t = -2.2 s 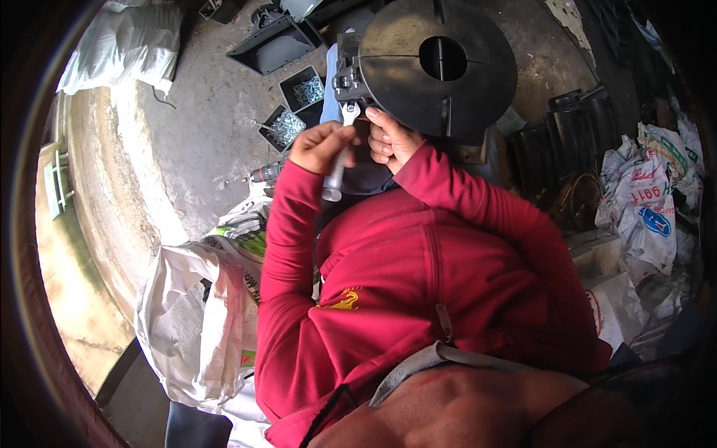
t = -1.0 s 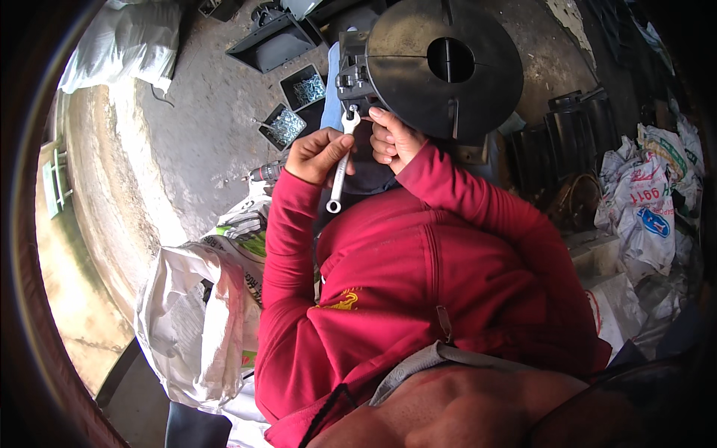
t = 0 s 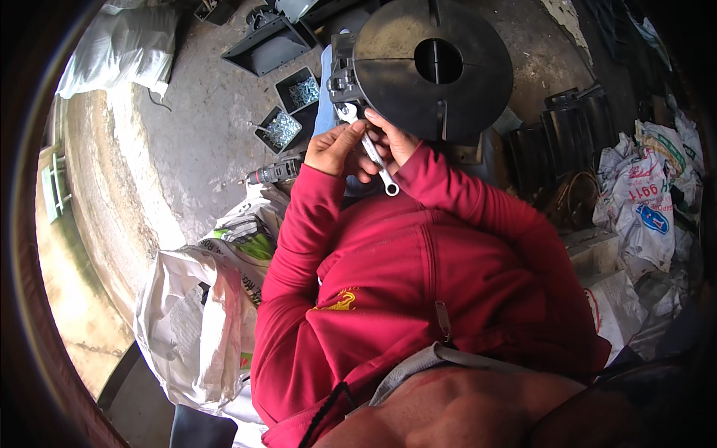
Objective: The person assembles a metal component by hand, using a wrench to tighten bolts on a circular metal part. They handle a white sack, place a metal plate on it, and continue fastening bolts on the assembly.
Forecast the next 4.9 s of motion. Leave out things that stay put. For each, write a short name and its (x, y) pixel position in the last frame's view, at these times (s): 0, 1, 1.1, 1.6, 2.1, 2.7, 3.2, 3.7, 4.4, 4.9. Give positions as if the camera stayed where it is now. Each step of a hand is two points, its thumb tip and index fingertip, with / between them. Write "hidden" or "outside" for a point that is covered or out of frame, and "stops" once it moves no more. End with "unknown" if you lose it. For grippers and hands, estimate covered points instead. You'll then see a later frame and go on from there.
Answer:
silver combination wrench: (370, 149) hidden hidden hidden hidden hidden (323, 121) (304, 131) (303, 115) (301, 111)
black metal assembly with slotted disc: (419, 82) (387, 89) (398, 90) (396, 87) (401, 86) (401, 81) (407, 78) (400, 81) (404, 82) (397, 85)
left hand: (355, 123)/(372, 137) (322, 120)/(304, 115) (325, 116)/(312, 120) (322, 113)/(312, 111) (322, 116)/(316, 105) (326, 123)/(324, 112) (326, 119)/(322, 105) (332, 131)/(305, 100) (334, 117)/(312, 87) (332, 115)/(313, 88)
right hand: (373, 115)/(366, 130) (341, 112)/(353, 134) (347, 110)/(357, 133) (344, 111)/(348, 126) (347, 113)/(353, 126) (349, 111)/(343, 122) (360, 108)/(353, 121) (505, 106)/(474, 101) (462, 52)/(454, 51) (460, 56)/(453, 53)

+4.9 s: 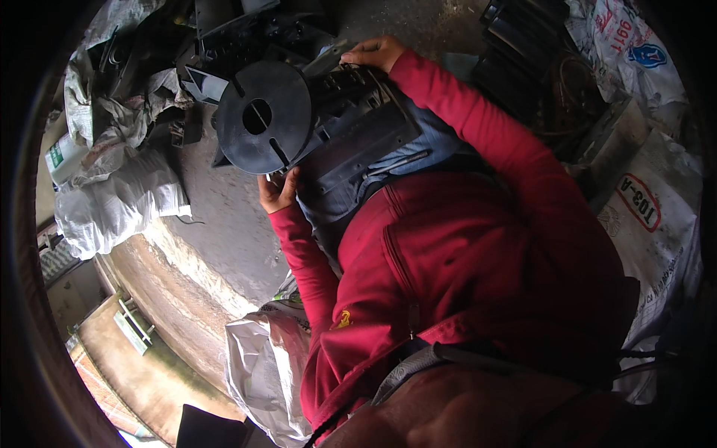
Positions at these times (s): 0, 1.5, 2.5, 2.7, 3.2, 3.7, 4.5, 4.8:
silver combination wrench: (272, 180) (352, 190) (385, 168) (392, 166) (364, 163) (345, 161) (342, 153) (359, 147)
handful of small silver bolts: hidden (435, 106) (408, 158) (407, 155) hidden hidden hidden hidden
left hand: (295, 169)/(271, 159) (366, 172)/(366, 157) (385, 166)/(392, 147) (390, 167)/(393, 147) (369, 151)/(366, 142) (357, 158)/(348, 151) (358, 152)/(351, 143) (369, 150)/(364, 139)
right hand: (344, 59)/(342, 59) (426, 75)/(396, 84) (392, 125)/(363, 136) (389, 129)/(360, 139) (381, 143)/(376, 146) (378, 108)/(378, 115) (388, 96)/(386, 108) (389, 88)/(399, 107)

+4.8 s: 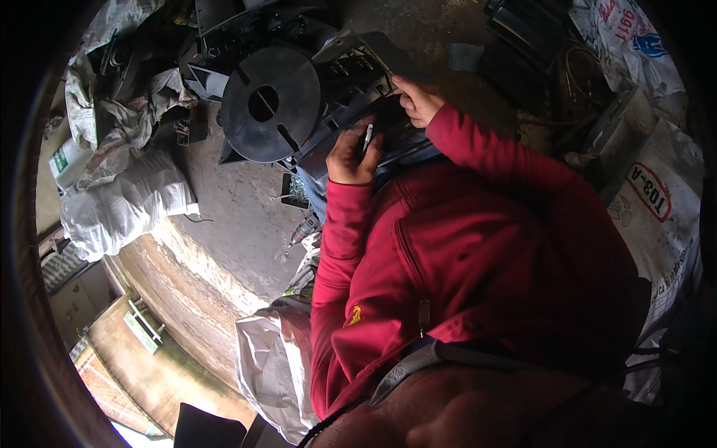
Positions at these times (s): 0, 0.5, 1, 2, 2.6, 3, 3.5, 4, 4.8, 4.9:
silver combination wrench: (367, 138) (365, 132) (378, 113) (379, 119) (383, 111) (379, 117) (379, 117) (390, 112) (402, 113) (407, 112)
left hand: (378, 140)/(373, 130) (368, 119)/(361, 108) (373, 103)/(373, 89) (380, 100)/(377, 90) (383, 99)/(376, 86) (383, 99)/(376, 87) (387, 99)/(376, 91) (396, 102)/(384, 88) (394, 95)/(385, 85) (398, 99)/(388, 92)
right hand: (396, 78)/(407, 97) (394, 78)/(405, 96) (391, 84)/(392, 99) (379, 88)/(374, 99) (382, 90)/(378, 103) (385, 93)/(382, 105) (388, 90)/(384, 103) (392, 89)/(392, 104) (400, 86)/(396, 97) (405, 85)/(399, 97)

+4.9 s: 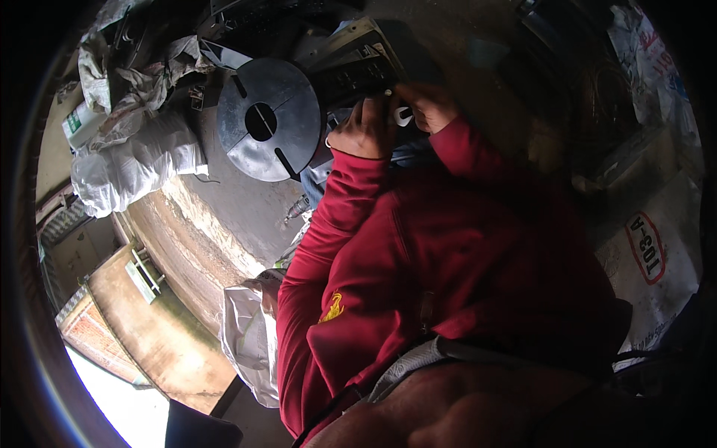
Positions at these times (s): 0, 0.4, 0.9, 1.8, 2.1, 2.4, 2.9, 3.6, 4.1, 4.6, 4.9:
silver combination wrench: (399, 118) (402, 114) (414, 108) (397, 119) (401, 111) (399, 116) (396, 119) (395, 115) (402, 114) stops
black metal assembly with slotted disc: (316, 106) (326, 100) (332, 90) (321, 101) stops
left hand: (392, 102)/(382, 95) (391, 100)/(388, 92) (400, 101)/(397, 90) (391, 105)/(385, 91) (396, 113)/(396, 92) (394, 103)/(385, 88) (388, 110)/(381, 86) (389, 113)/(381, 92) (394, 111)/(389, 88) (398, 108)/(396, 89) (397, 104)/(394, 91)
right hand: (403, 88)/(396, 98) (410, 84)/(407, 93) (416, 79)/(411, 91) (406, 88)/(405, 102) (407, 87)/(410, 100) (405, 89)/(412, 102) (402, 87)/(401, 104) (402, 88)/(407, 103) (407, 86)/(407, 101) (410, 83)/(414, 101) (406, 85)/(416, 102)

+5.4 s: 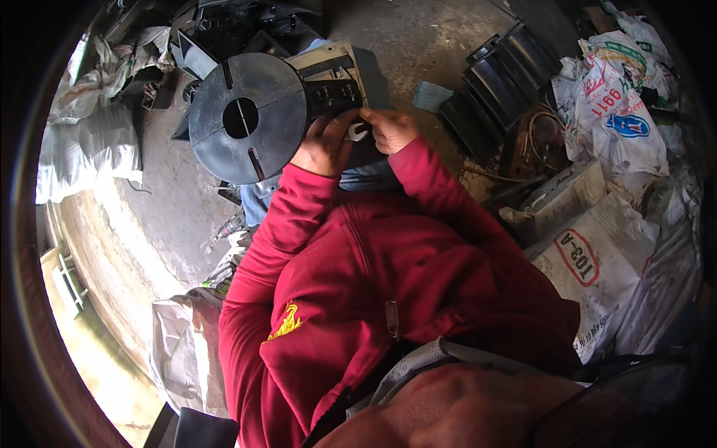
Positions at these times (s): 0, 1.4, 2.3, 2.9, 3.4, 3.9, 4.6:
silver combination wrench: (353, 133) (353, 140) (326, 165) (329, 151) (299, 176) (348, 176) (337, 176)
black metal assembly with slotted disc: (287, 116) (284, 121) (268, 133) stops
left hand: (357, 132)/(352, 120) (351, 135)/(350, 117) (328, 150)/(325, 133) (331, 146)/(328, 134) (308, 191)/(315, 193) (359, 181)/(368, 190) (338, 168)/(347, 179)
right hand: (364, 110)/(371, 125) (360, 112)/(363, 128) (343, 135)/(340, 143) (344, 128)/(350, 140) (341, 123)/(353, 136) (345, 123)/(358, 139) (345, 129)/(351, 142)

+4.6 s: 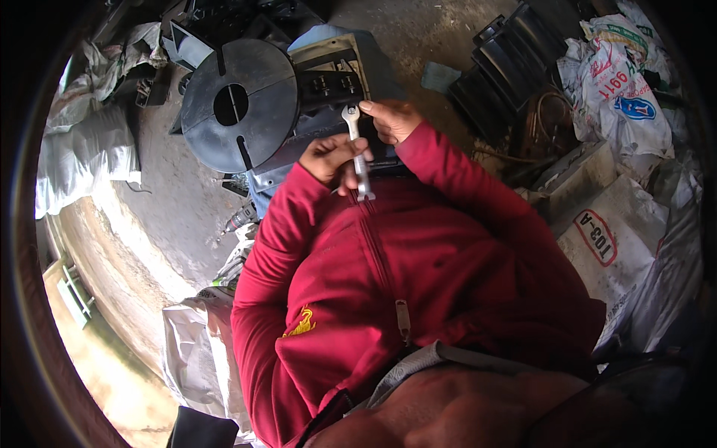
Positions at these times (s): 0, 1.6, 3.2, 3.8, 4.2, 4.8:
silver combination wrench: (358, 153) (322, 163) (367, 150) (302, 158) (372, 148) (330, 153)
black metal assembly with slotted disc: (286, 110) (270, 110) stops
left hand: (359, 145)/(368, 157) (321, 144)/(329, 158) (355, 127)/(367, 139) (313, 131)/(319, 150) (357, 121)/(372, 137) (335, 114)/(345, 139)
right hand: (365, 104)/(371, 118) (353, 104)/(358, 118) (349, 102)/(351, 119) (349, 97)/(361, 114) (354, 98)/(349, 119) (358, 90)/(376, 112)

